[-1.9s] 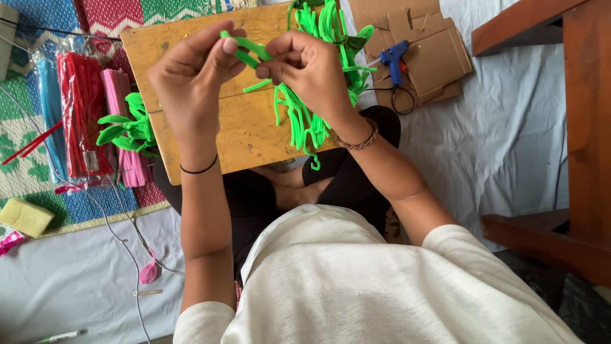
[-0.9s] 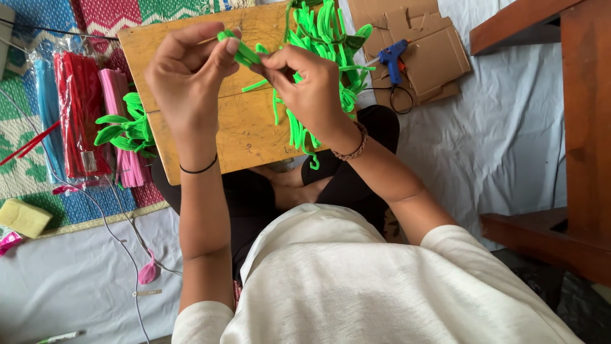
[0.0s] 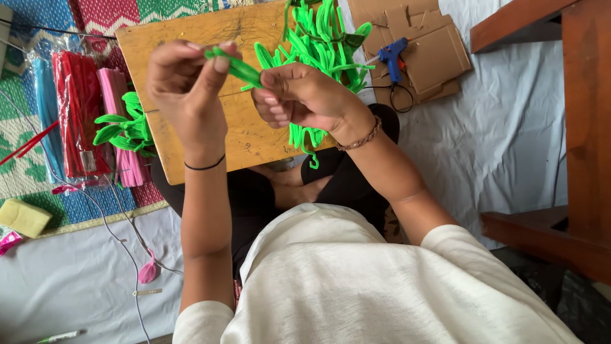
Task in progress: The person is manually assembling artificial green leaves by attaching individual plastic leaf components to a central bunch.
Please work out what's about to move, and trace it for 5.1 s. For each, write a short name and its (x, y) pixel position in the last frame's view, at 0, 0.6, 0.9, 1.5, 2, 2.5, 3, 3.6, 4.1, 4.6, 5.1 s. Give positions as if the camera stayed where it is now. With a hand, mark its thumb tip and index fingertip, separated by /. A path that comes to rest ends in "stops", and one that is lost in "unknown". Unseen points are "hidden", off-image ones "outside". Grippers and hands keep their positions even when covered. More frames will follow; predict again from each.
folded green pipe cleaner leaf: (239, 69) (235, 70) (238, 64) (235, 68) (239, 69) (239, 65) (240, 54) (268, 70) (269, 69) (274, 58) (275, 66)
left hand: (226, 61)/(196, 50) (206, 57)/(185, 28) (200, 56)/(217, 33) (202, 42)/(211, 42) (216, 40)/(215, 48) (204, 44)/(215, 40) (241, 57)/(238, 47) (274, 72)/(265, 60) (272, 68)/(265, 69) (278, 78)/(273, 65) (279, 93)/(279, 71)
right hand: (266, 81)/(278, 98) (258, 89)/(265, 100) (263, 82)/(269, 98) (252, 91)/(263, 101) (255, 90)/(264, 94) (259, 83)/(254, 81) (259, 80)/(252, 80) (259, 57)/(257, 47) (266, 46)/(265, 43) (269, 42)/(271, 32) (272, 49)/(275, 37)

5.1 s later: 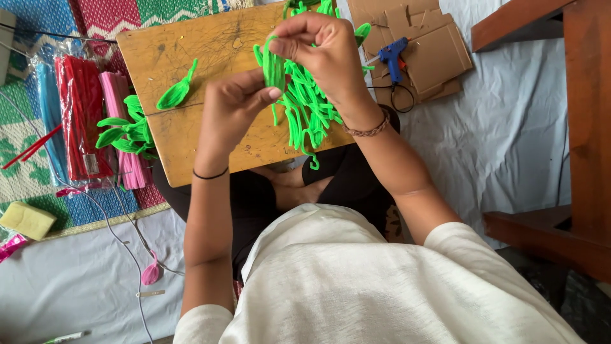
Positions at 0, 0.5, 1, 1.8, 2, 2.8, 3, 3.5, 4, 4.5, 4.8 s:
folded green pipe cleaner leaf: (273, 67) (259, 59) (214, 72) (253, 97) stops
long green pipe cleaner: hidden hidden hidden (332, 20) (337, 9) (313, 44) (317, 57) (308, 65) (279, 49) (258, 70) (252, 72)
left hand: (278, 94)/(278, 71) (262, 81)/(262, 71) (229, 85)/(225, 82) (261, 106)/(245, 84) (277, 93)/(265, 59) (307, 82)/(308, 67) (233, 53)/(224, 29) (296, 114)/(290, 73) (246, 62)/(226, 33) (227, 47)/(234, 47) (194, 42)/(206, 43)
right hand: (270, 50)/(273, 38) (267, 46)/(266, 39) (269, 77)/(268, 78) (368, 2)/outside (359, 3)/outside (328, 23)/(320, 13) (317, 36)/(317, 34) (325, 30)/(323, 25) (281, 58)/(290, 56) (269, 84)/(270, 71) (293, 78)/(283, 109)

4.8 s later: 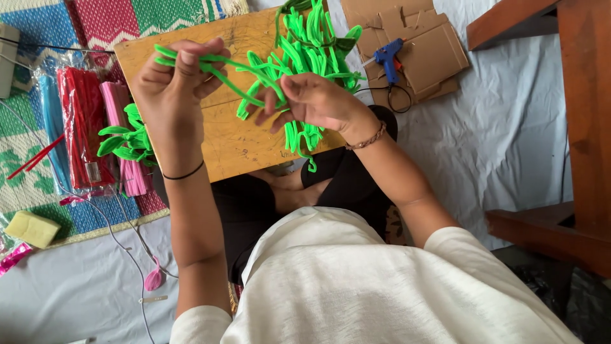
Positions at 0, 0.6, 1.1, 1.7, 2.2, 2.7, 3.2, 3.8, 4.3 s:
folded green pipe cleaner leaf: (247, 101) (247, 101) (247, 101) (247, 101) (250, 101) (244, 86) (245, 72) (237, 69) (259, 76)
long green pipe cleaner: (244, 76) (237, 75) (236, 78) (268, 67) (306, 32) (297, 45) (286, 60) (284, 93) (276, 78)
left hand: (186, 48)/(199, 50) (174, 51)/(193, 50) (172, 55)/(189, 54) (221, 86)/(226, 73) (247, 94)/(236, 81) (246, 82)/(236, 79) (265, 74)/(251, 60) (248, 66)/(239, 60) (274, 86)/(247, 56)
right hand: (285, 81)/(276, 112) (284, 90)/(278, 87) (281, 94)/(276, 86) (300, 50)/(295, 43) (318, 36)/(311, 39) (305, 46)/(303, 46) (288, 50)/(280, 49) (278, 74)/(274, 77) (283, 61)/(270, 60)

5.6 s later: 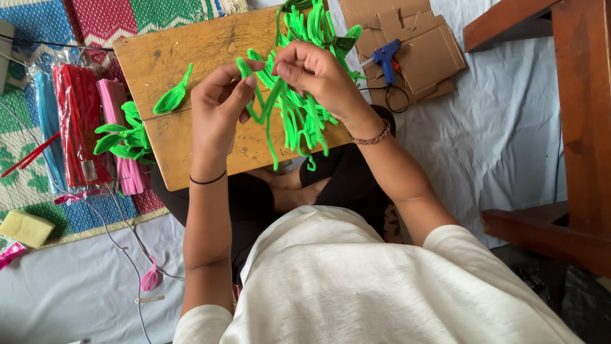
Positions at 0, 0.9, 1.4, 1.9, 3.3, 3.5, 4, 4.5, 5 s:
folded green pipe cleaner leaf: (256, 94) (254, 94) (258, 91) (260, 71) (256, 66) (258, 68) (254, 67) stops
long green pipe cleaner: (278, 91) (284, 85) (279, 81) (281, 75) (270, 94) (268, 88) (288, 70) (289, 78) (281, 56)
left hand: (253, 81)/(257, 65) (239, 71)/(236, 66) (250, 73)/(243, 71) (251, 93)/(248, 71) (266, 91)/(259, 68) (266, 90)/(259, 67) (255, 91)/(255, 71) (224, 78)/(252, 56) (219, 79)/(246, 52)
right hand: (279, 69)/(277, 72) (287, 63)/(285, 71) (284, 61)/(282, 64) (290, 60)/(288, 57) (274, 79)/(261, 81) (277, 67)/(272, 63) (300, 51)/(292, 46) (296, 61)/(291, 59) (287, 78)/(295, 76)

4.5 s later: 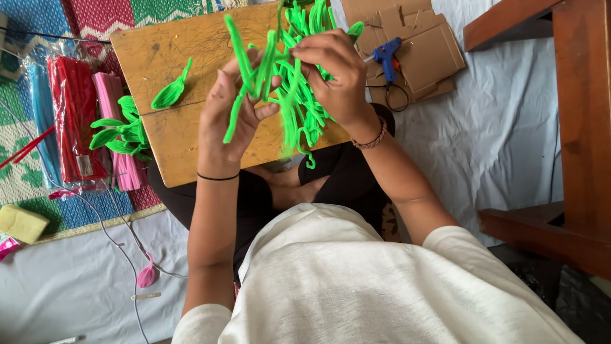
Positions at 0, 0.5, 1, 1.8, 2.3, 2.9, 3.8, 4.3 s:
folded green pipe cleaner leaf: (254, 65) (252, 61) (258, 65) (259, 58) (247, 54) (249, 55) (252, 55) (260, 58)
long green pipe cleaner: (290, 75) (283, 52) (284, 43) (284, 56) (272, 59) (275, 61) (271, 59) (292, 53)
left hand: (223, 74)/(252, 52) (219, 75)/(247, 48) (263, 86)/(259, 67) (261, 76)/(260, 65) (253, 73)/(245, 79) (251, 71)/(241, 75) (249, 72)/(242, 69) (260, 80)/(261, 63)
right hand: (298, 58)/(292, 56) (288, 74)/(296, 73) (292, 74)/(297, 75) (279, 82)/(284, 81) (265, 91)/(276, 89) (281, 77)/(265, 71) (274, 90)/(274, 72) (280, 77)/(287, 69)

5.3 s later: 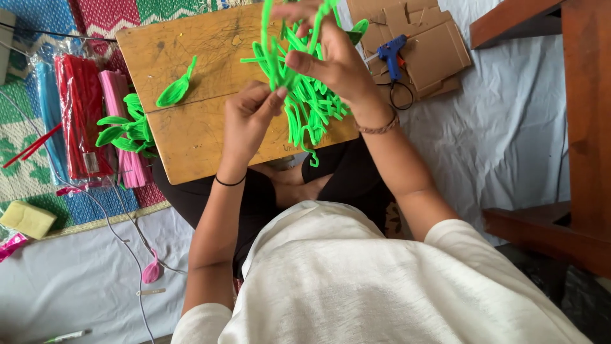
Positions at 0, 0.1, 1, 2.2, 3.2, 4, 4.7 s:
folded green pipe cleaner leaf: (279, 71) (284, 75) (288, 79) (279, 97) (284, 98) (287, 84) (280, 87)
long green pipe cleaner: (291, 57) (296, 58) (305, 51) (300, 45) (303, 44) (306, 35) (303, 44)
left hand: (283, 93)/(282, 107) (287, 99)/(284, 113) (284, 108)/(292, 110) (275, 82)/(286, 85) (267, 90)/(274, 94) (278, 90)/(286, 71) (283, 93)/(291, 80)
right hand: (287, 60)/(279, 15) (275, 61)/(284, 50) (323, 13)/(307, 21) (280, 59)/(283, 61) (288, 58)/(291, 62) (292, 44)/(297, 45) (286, 67)/(294, 63)

